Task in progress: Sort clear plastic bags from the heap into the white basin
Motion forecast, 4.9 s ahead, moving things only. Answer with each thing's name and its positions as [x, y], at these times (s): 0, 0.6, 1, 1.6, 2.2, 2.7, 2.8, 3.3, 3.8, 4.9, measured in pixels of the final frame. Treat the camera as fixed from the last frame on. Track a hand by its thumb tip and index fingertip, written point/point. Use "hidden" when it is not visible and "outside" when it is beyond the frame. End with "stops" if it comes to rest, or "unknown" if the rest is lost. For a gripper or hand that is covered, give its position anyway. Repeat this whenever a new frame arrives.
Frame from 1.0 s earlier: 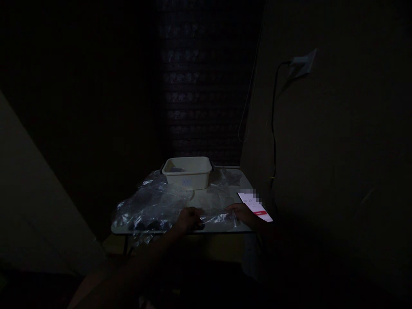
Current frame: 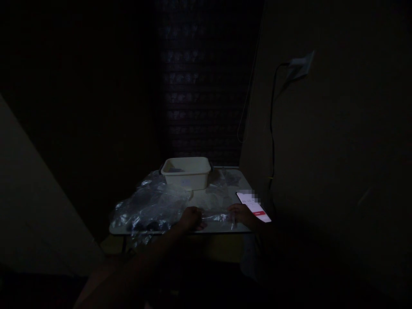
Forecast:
right hand: [231, 216]/[229, 211] [229, 212]/[228, 213] [231, 212]/[230, 212] [232, 214]/[230, 206] [232, 213]/[230, 206] [232, 213]/[231, 206] [233, 213]/[231, 205] [236, 216]/[233, 205] [217, 209]/[214, 200] [218, 215]/[216, 204]

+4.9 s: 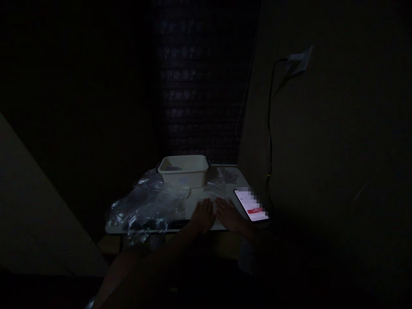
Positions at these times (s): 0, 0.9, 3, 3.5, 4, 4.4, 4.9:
clear plastic bag: [214, 209] [218, 209] [208, 202] [209, 201] [209, 197] [211, 204] [211, 206]
left hand: [215, 213]/[212, 203] [212, 213]/[210, 204] [196, 197]/[198, 193] unknown
right hand: [215, 212]/[214, 202] [228, 200]/[225, 196] [219, 195]/[219, 196] [222, 197]/[219, 195] [223, 196]/[219, 192] [226, 197]/[224, 193] [224, 201]/[223, 191]

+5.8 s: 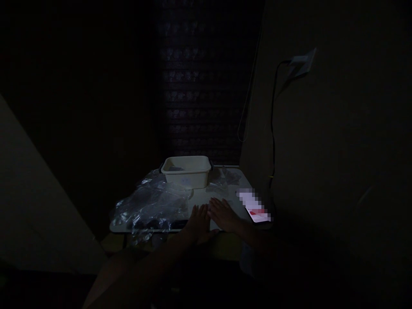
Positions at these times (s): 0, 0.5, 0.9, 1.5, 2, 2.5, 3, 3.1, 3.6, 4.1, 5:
right hand: [209, 215]/[208, 204] [210, 217]/[209, 206] [216, 215]/[215, 205] [226, 211]/[226, 202] [208, 217]/[205, 207] [215, 217]/[214, 206] [219, 215]/[220, 204] [221, 214]/[222, 203] [227, 214]/[222, 206] [222, 225]/[213, 218] [217, 223]/[210, 217]

